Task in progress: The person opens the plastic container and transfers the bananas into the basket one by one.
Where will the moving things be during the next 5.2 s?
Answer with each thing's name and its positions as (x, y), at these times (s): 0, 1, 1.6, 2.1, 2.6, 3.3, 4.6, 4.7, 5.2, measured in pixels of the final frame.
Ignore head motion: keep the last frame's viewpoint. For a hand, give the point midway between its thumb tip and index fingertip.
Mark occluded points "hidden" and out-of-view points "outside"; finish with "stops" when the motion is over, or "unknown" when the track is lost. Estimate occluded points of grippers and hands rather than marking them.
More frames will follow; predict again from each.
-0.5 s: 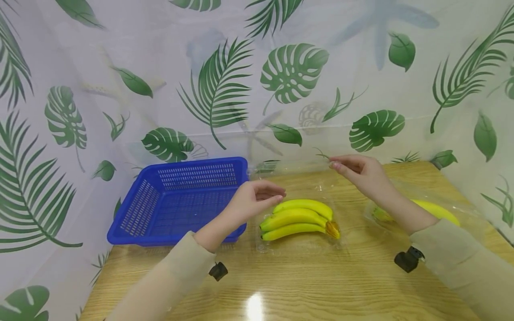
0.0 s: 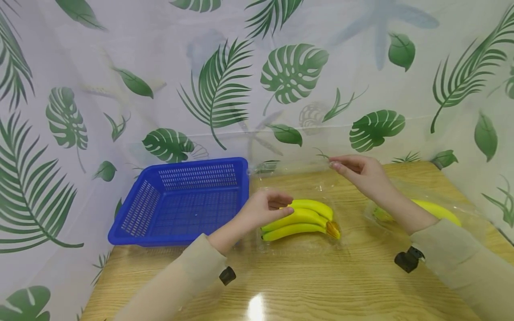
left hand: (298, 201) (293, 205) (292, 203) (290, 208) (289, 208) (290, 208) (292, 205) (292, 204) (290, 198)

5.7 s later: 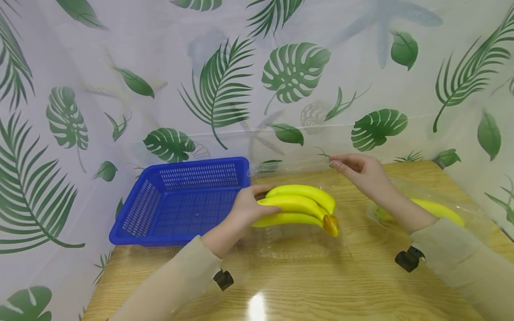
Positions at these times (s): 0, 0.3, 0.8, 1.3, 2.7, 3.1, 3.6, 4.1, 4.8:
bunch of yellow bananas: (295, 206) (291, 203) (287, 198) (277, 187) (221, 163) (206, 163) (197, 176) (200, 190) (204, 196)
clear plastic clamshell container: (297, 227) (297, 227) (297, 224) (296, 220) (297, 218) (297, 217) (297, 217) (296, 217) (294, 214)
left hand: (284, 194) (280, 191) (276, 186) (266, 176) (214, 157) (201, 160) (196, 171) (200, 183) (205, 189)

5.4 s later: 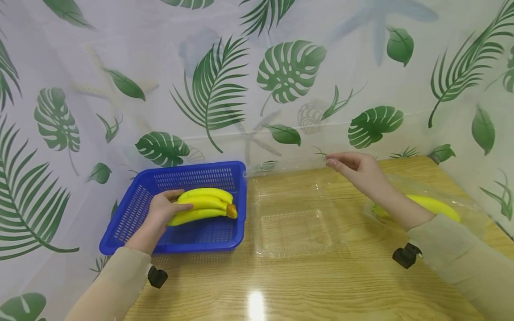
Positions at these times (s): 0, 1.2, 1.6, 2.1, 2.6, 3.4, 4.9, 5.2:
bunch of yellow bananas: (202, 204) (204, 214) (200, 220) (202, 227) stops
left hand: (202, 195) (202, 199) (198, 196) (198, 193) (202, 190) (211, 182) (246, 175) (251, 175)

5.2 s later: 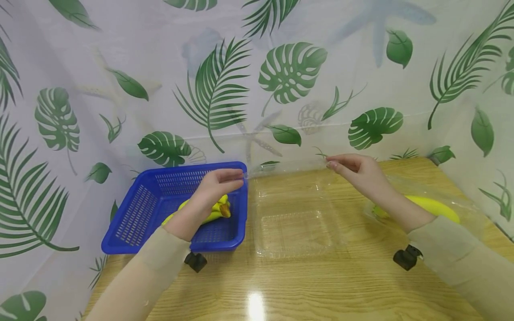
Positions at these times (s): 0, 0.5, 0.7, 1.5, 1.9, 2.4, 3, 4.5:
clear plastic clamshell container: (295, 217) (294, 218) (293, 219) (294, 213) (293, 207) (292, 198) (293, 201) (294, 205)
left hand: (251, 176) (257, 177) (258, 178) (260, 172) (260, 168) (261, 165) (262, 175) (279, 178)
right hand: (330, 162) (330, 164) (331, 164) (330, 160) (330, 156) (328, 153) (330, 164) (361, 176)

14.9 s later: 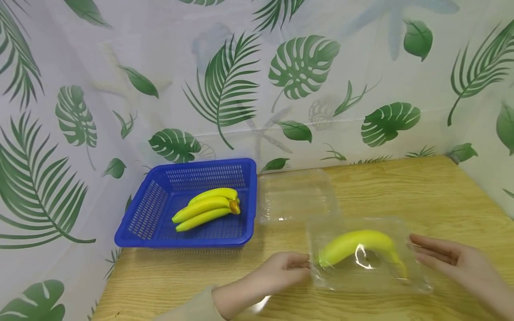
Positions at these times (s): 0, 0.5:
clear plastic clamshell container: (367, 255) (352, 251)
single yellow banana: (363, 241) (350, 237)
left hand: (313, 257) (302, 254)
right hand: (407, 237) (393, 234)

